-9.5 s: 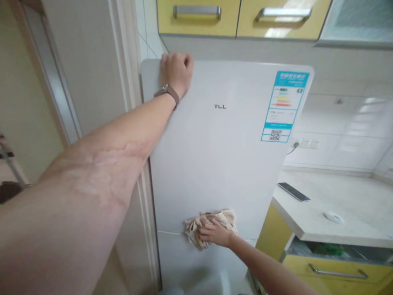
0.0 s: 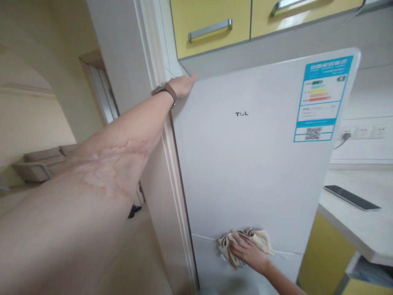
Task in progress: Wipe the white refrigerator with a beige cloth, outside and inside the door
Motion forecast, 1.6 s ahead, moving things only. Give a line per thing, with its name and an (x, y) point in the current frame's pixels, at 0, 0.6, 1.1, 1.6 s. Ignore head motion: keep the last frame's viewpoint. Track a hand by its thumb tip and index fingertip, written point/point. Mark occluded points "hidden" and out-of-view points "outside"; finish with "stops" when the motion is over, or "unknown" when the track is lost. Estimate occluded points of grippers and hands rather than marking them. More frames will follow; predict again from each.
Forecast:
beige patterned cloth: (244, 246) (292, 138) (280, 164) (253, 163)
right hand: (241, 249)/(230, 248) (287, 133)/(279, 126) (292, 146)/(282, 138) (284, 127)/(284, 124)

